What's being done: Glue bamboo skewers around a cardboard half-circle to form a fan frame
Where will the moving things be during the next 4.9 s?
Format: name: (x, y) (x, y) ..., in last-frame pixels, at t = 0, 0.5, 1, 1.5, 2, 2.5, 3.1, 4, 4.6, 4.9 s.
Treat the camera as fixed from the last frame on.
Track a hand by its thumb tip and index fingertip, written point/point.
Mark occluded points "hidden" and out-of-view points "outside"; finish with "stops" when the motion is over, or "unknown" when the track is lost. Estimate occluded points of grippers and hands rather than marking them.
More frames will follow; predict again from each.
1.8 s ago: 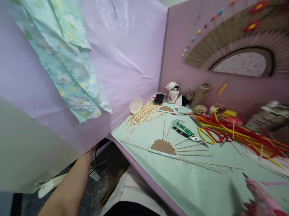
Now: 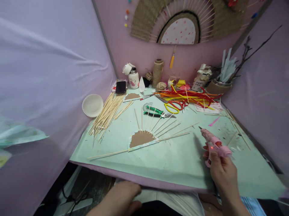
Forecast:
pink hot glue gun: (215, 145) (215, 144) (215, 145) (216, 145) (217, 145) (220, 144) (223, 147) (225, 147) stops
cardboard half-circle fan frame with skewers: (142, 139) (144, 139) (143, 139) (144, 139) (151, 136) (153, 135) (150, 134) (145, 138) stops
thin bamboo skewer: (185, 129) (185, 129) (185, 129) (185, 129) (185, 129) (185, 129) (185, 129) (185, 129) (185, 129) (191, 126)
left hand: (138, 203)/(139, 197) (141, 148)/(138, 132) (141, 145)/(140, 131) (141, 144)/(140, 132) (147, 142)/(148, 131) (149, 140)/(150, 131) (147, 141)/(145, 133) (144, 145)/(139, 140) (176, 148)/(176, 148) (182, 136)/(183, 128)
right hand: (211, 148)/(204, 149) (210, 147)/(204, 149) (208, 146)/(204, 151) (209, 148)/(205, 147) (214, 147)/(207, 149) (218, 146)/(208, 148) (221, 150)/(209, 148) (225, 153)/(210, 149) stops

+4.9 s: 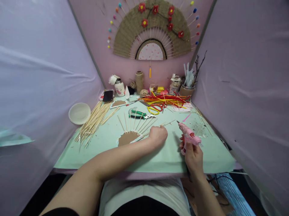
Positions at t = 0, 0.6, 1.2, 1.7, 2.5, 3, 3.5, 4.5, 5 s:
pink hot glue gun: (189, 136) (195, 139) (195, 138) (194, 137) (191, 137) (199, 139) (196, 143) (143, 135) (138, 136)
cardboard half-circle fan frame with skewers: (128, 139) (128, 139) (128, 139) (130, 138) (128, 140) (138, 133) (138, 133) (128, 133) (128, 133)
thin bamboo skewer: (168, 124) (171, 125) (177, 115) stops
left hand: (161, 132)/(162, 126) (166, 131)/(166, 128) (169, 113)/(170, 112) (130, 142)/(123, 123) (128, 146)/(123, 127) (136, 140)/(139, 123) (135, 140)/(138, 122) (124, 148)/(127, 146) (105, 118)/(107, 117)
right hand: (187, 139)/(180, 139) (194, 142)/(185, 139) (194, 142)/(185, 139) (192, 141)/(184, 139) (189, 140)/(182, 139) (201, 141)/(189, 139) (200, 147)/(185, 142) (142, 138)/(141, 144) (137, 139)/(137, 145)

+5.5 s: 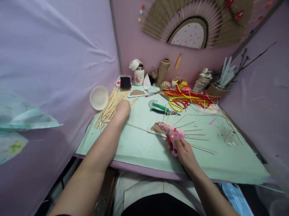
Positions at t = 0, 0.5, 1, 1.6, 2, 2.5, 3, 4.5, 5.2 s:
pink hot glue gun: (173, 133) (196, 131) (178, 131) (165, 132) (166, 133) (180, 127) (177, 126) (173, 125) (175, 128)
short bamboo skewer: hidden (133, 101) (137, 98) (146, 114) (148, 115) (153, 115) hidden hidden hidden
right hand: (174, 136)/(167, 141) (197, 135)/(184, 135) (178, 133)/(172, 139) (165, 135)/(163, 144) (165, 135)/(163, 144) (179, 127)/(174, 136) (176, 125)/(174, 135) (171, 124)/(170, 132) (173, 127)/(173, 137)

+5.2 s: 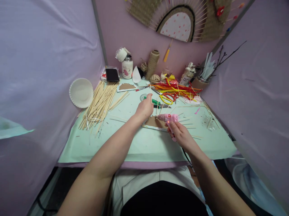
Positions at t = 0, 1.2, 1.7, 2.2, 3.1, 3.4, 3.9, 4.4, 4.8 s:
pink hot glue gun: (169, 120) (180, 126) stops
right hand: (168, 120)/(168, 129) (183, 128)/(173, 134) (184, 130)/(173, 136) (182, 130)/(173, 137) (183, 131)/(172, 136) (184, 130)/(171, 134) stops

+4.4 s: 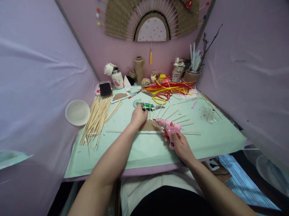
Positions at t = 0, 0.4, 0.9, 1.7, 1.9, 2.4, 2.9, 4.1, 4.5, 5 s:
pink hot glue gun: (169, 128) (169, 127) (170, 128) (168, 125) (164, 124) stops
left hand: (146, 111)/(144, 107) (143, 117)/(143, 113) (147, 115)/(149, 113) (147, 117)/(149, 116) (147, 116)/(148, 116) (148, 115)/(149, 116) (148, 115)/(149, 116) (149, 114)/(149, 113) stops
right hand: (171, 130)/(164, 135) (171, 130)/(163, 135) (171, 131)/(164, 136) (170, 129)/(161, 132) (168, 127)/(158, 128) stops

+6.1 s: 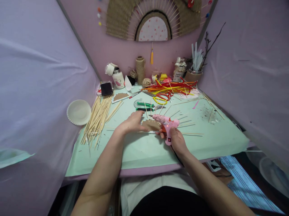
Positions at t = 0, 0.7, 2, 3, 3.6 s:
left hand: (148, 130)/(145, 114) (149, 131)/(147, 118) (148, 122)/(148, 120) (147, 117)/(146, 119) (147, 118)/(146, 120)

